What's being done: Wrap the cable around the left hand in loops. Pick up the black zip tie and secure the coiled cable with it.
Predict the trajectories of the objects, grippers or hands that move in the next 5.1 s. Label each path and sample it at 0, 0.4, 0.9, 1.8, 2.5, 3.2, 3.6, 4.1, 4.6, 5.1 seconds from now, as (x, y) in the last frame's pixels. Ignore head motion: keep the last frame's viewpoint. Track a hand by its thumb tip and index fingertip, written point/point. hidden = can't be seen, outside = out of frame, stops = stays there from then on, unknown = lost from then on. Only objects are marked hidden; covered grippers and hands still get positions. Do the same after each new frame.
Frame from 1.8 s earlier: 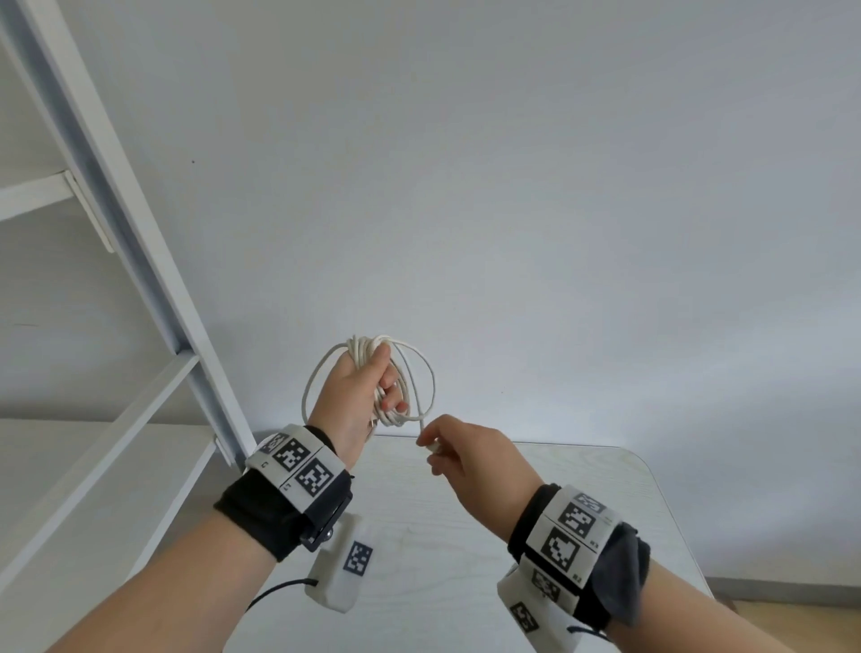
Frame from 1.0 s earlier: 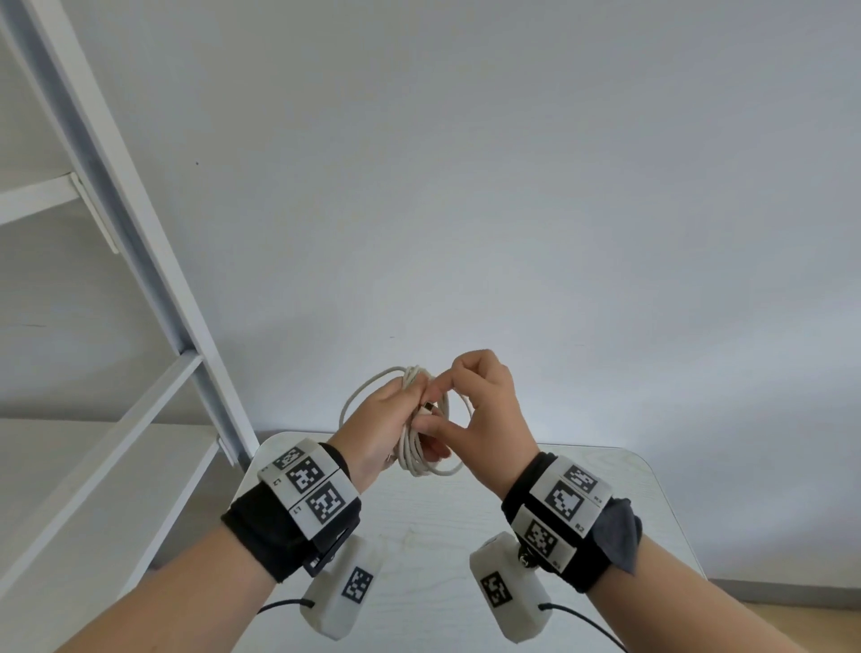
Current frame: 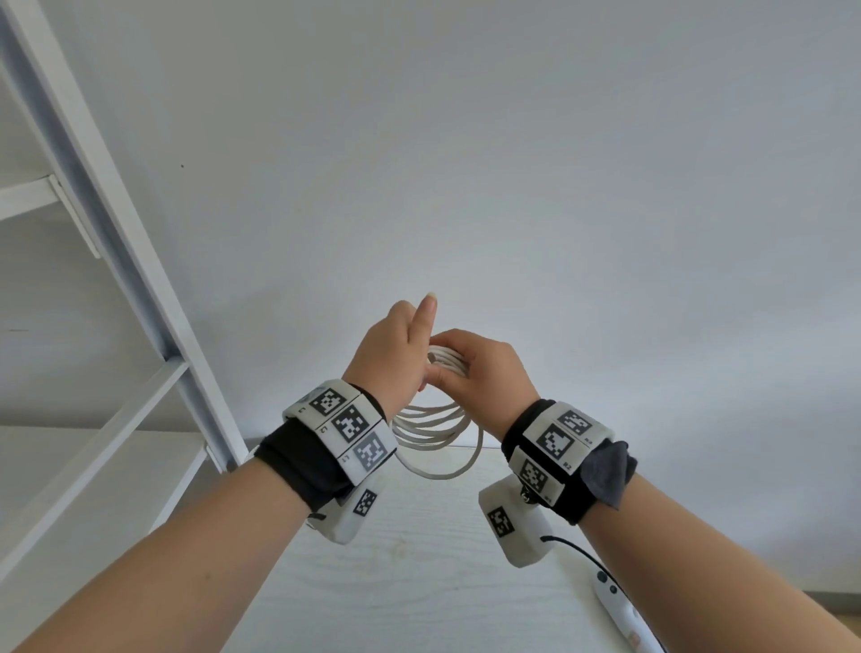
white cable: (435, 415) (441, 380) (386, 384) (233, 534) (243, 532) (348, 450) (445, 459) (490, 483) (458, 492) (459, 494)
black cable tie strap: hidden hidden hidden (295, 493) (296, 486) (352, 376) (493, 388) (500, 384) (483, 403) (468, 423)
left hand: (431, 292)/(425, 336) (439, 337)/(433, 326) (369, 338)/(366, 337) (209, 500)/(211, 503) (223, 500)/(223, 505) (332, 406)/(331, 414) (439, 396)/(441, 399) (497, 417)/(504, 375) (469, 423)/(486, 398) (474, 424)/(464, 435)
right hand: (413, 361)/(418, 354) (438, 328)/(438, 328) (382, 333)/(378, 339) (322, 511)/(313, 511) (336, 489)/(312, 483) (393, 391)/(377, 393) (497, 392)/(470, 389) (499, 382)/(489, 376) (497, 347)/(487, 330) (483, 372)/(479, 363)

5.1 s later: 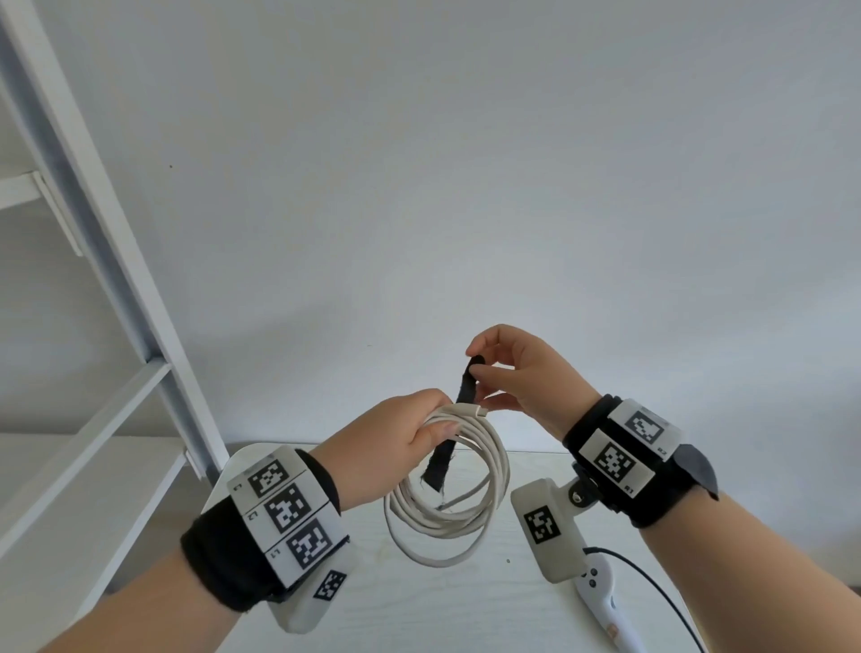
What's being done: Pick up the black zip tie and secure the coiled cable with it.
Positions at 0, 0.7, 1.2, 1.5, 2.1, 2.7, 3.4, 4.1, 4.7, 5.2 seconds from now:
white cable: (448, 485) (431, 499) (425, 477) (441, 478) (442, 479) (451, 480) (450, 483) (450, 491) (437, 470) (441, 464)
black cable tie strap: (456, 417) (433, 447) (431, 408) (449, 410) (454, 419) (458, 406) (460, 395) (465, 400) (440, 406) (445, 404)
left hand: (462, 417)/(453, 429) (448, 424)/(435, 437) (433, 406)/(419, 432) (443, 405)/(436, 433) (446, 406)/(443, 423) (453, 414)/(445, 417) (462, 409)/(445, 429) (465, 417)/(453, 434) (438, 398)/(434, 416) (436, 392)/(438, 407)
right hand: (470, 369)/(466, 360) (436, 406)/(425, 391) (447, 510)/(431, 457) (446, 446)/(449, 421) (453, 396)/(452, 398) (448, 398)/(456, 395) (448, 394)/(446, 363) (454, 376)/(465, 375) (446, 413)/(441, 411) (439, 410)/(434, 426)

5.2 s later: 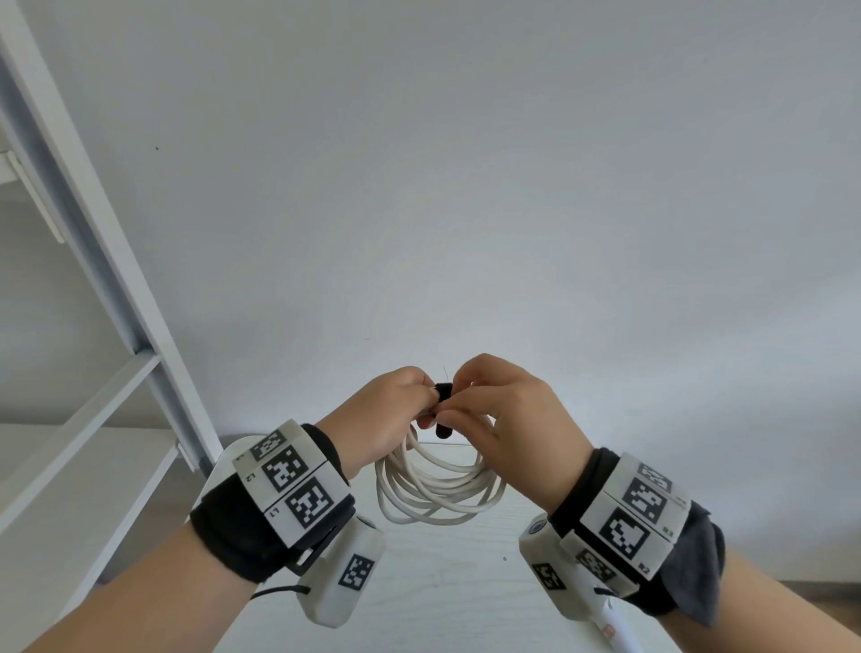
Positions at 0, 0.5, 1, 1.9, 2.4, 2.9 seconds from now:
white cable: (439, 469) (441, 453) (443, 432) (416, 437) (407, 512) (407, 528)
black cable tie strap: (444, 407) (458, 387) (454, 375) (421, 405) (410, 480) (410, 497)
left hand: (434, 392)/(436, 409) (445, 372)/(441, 395) (454, 382)/(439, 377) (403, 427)/(397, 401) (393, 511)/(391, 483) (390, 524)/(388, 493)
right hand: (437, 414)/(432, 429) (451, 395)/(436, 373) (455, 382)/(451, 391) (438, 418)/(431, 428) (417, 491)/(424, 506) (427, 514)/(428, 508)

